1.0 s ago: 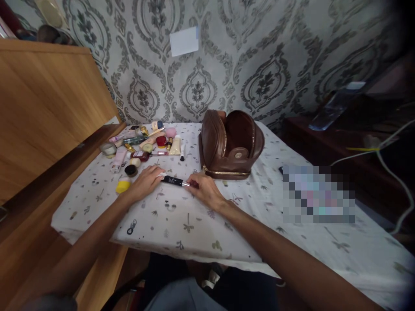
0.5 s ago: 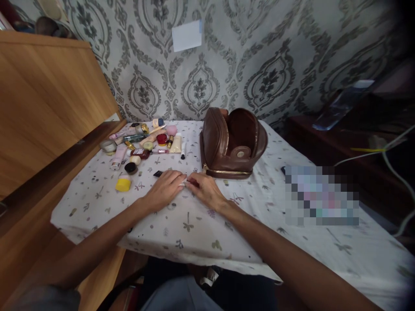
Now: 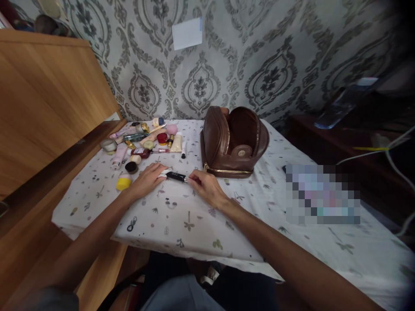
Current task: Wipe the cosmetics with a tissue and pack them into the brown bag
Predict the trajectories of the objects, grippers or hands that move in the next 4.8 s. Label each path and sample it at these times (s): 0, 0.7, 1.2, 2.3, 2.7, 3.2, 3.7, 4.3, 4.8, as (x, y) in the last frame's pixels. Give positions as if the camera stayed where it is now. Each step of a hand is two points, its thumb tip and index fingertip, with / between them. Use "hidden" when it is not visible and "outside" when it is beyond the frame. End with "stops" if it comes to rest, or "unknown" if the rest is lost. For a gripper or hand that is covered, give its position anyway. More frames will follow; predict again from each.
black cosmetic tube: (176, 176) (175, 175) (178, 175) (181, 183) (180, 184) (176, 183) stops
white tissue: (164, 174) (188, 181) (166, 172) (175, 182) (172, 182) (196, 165) (216, 154) (159, 152) (162, 179)
brown leather bag: (233, 143) (233, 143) (233, 143) (233, 143) (233, 143) (233, 145) (251, 138) stops
left hand: (166, 176)/(170, 170) (186, 186)/(190, 177) (169, 176)/(170, 168) (178, 186)/(178, 179) (178, 184)/(178, 179) (212, 147)/(211, 146) (225, 145)/(224, 142) (166, 149)/(167, 149) (167, 182)/(172, 174)
right hand: (188, 180)/(189, 183) (189, 181)/(191, 185) (189, 176)/(192, 185) (188, 183)/(188, 184) (210, 173)/(207, 178) (254, 139)/(250, 138) (280, 132)/(274, 134) (269, 135)/(282, 121) (242, 146)/(254, 132)

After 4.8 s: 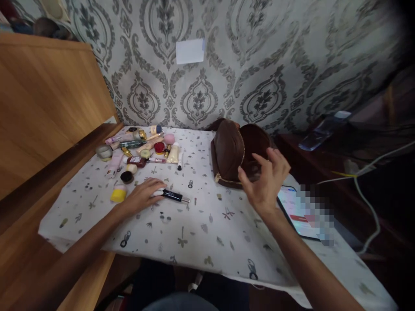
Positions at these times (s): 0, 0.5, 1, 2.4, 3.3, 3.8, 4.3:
black cosmetic tube: (171, 195) (173, 195) (172, 191) (185, 180) (181, 168) (182, 169) (177, 180)
white tissue: (158, 193) (158, 192) (180, 194) (171, 179) (181, 183) (180, 179) (172, 176)
left hand: (163, 196)/(168, 187) (163, 192)/(167, 183) (179, 199)/(180, 195) (179, 183)/(175, 181) (178, 162)/(182, 167) (187, 161)/(182, 162) (174, 156)/(176, 164)
right hand: (236, 169)/(247, 156) (180, 200)/(181, 199) (187, 199)/(189, 201) (198, 185)/(200, 182) (185, 188)/(188, 188) (188, 190)/(190, 191) (182, 193)/(182, 196)

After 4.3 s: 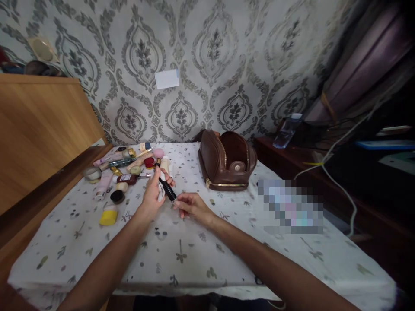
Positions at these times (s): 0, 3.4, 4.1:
black cosmetic tube: (168, 190) (176, 193) (174, 196)
white tissue: (162, 186) hidden (153, 179)
right hand: (173, 201)/(175, 206) (188, 202)/(175, 197) (224, 167)/(231, 153)

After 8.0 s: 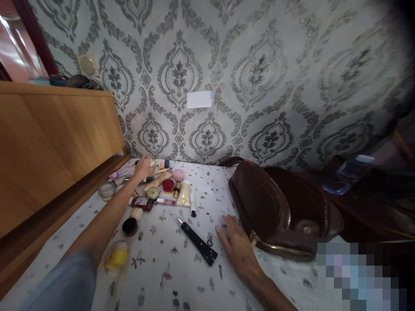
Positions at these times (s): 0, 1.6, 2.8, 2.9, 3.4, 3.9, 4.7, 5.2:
white tissue: hidden (175, 247) (203, 266) (201, 259) (183, 252) (187, 252) (199, 250) (206, 267)
frosted jar with gold lid: hidden (187, 250) (193, 262) (185, 256) (197, 238) (197, 236) (201, 250) (201, 234)
left hand: (155, 167)/(154, 160) (177, 227)/(182, 226) (204, 245)/(201, 249) (205, 241)/(197, 247) (192, 243)/(186, 243) (186, 246)/(189, 231) (196, 251)/(203, 236) (202, 264)/(208, 250)
right hand: (218, 227)/(221, 216) (181, 289)/(187, 243) (189, 280)/(193, 255) (187, 283)/(192, 253) (195, 269)/(203, 230) (212, 253)/(201, 227) (214, 251)/(203, 245) (218, 232)/(209, 235)

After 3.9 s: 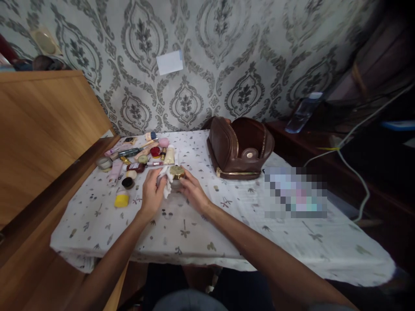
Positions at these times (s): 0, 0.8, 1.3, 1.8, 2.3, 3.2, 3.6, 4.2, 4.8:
white tissue: (165, 181) (170, 174) (177, 184) (240, 237) (211, 221) (224, 227) (181, 174) (177, 175) (176, 180)
frosted jar with gold lid: (177, 176) (179, 183) (184, 177) (184, 177) (187, 175) (189, 174) (188, 176) (187, 175) (187, 173)
left hand: (164, 176)/(166, 169) (168, 175)/(172, 166) (174, 182)/(179, 176) (231, 230)/(242, 232) (206, 217)/(220, 221) (213, 219)/(223, 217) (176, 171)/(185, 167) (173, 173)/(180, 168) (175, 173)/(179, 166)
right hand: (180, 176)/(176, 166) (180, 172)/(176, 175) (187, 166)/(182, 170) (189, 167)/(182, 171) (190, 165)/(184, 171) (193, 163)/(188, 169) (190, 164)/(183, 169) (189, 166)/(184, 169) (192, 163)/(187, 166)

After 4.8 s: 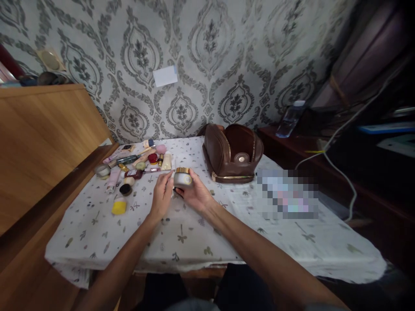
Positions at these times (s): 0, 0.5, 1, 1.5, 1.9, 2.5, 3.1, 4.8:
white tissue: (172, 185) (169, 184) (171, 172) (187, 176) (179, 177) (169, 179) (184, 180) (178, 186)
frosted jar with gold lid: (182, 178) (180, 176) (181, 175) (186, 171) (189, 171) (181, 176) (187, 181) hidden
left hand: (171, 178)/(175, 171) (169, 176)/(173, 178) (172, 169)/(178, 166) (185, 182)/(194, 177) (180, 182)/(186, 182) (171, 177)/(172, 172) (179, 183)/(186, 178) (185, 182)/(181, 179)
right hand: (187, 168)/(182, 171) (186, 170)/(184, 169) (185, 171)/(186, 166) (190, 169)/(192, 170) (196, 165)/(189, 170) (184, 171)/(185, 172) (179, 188)/(181, 177) (230, 126)/(229, 127)

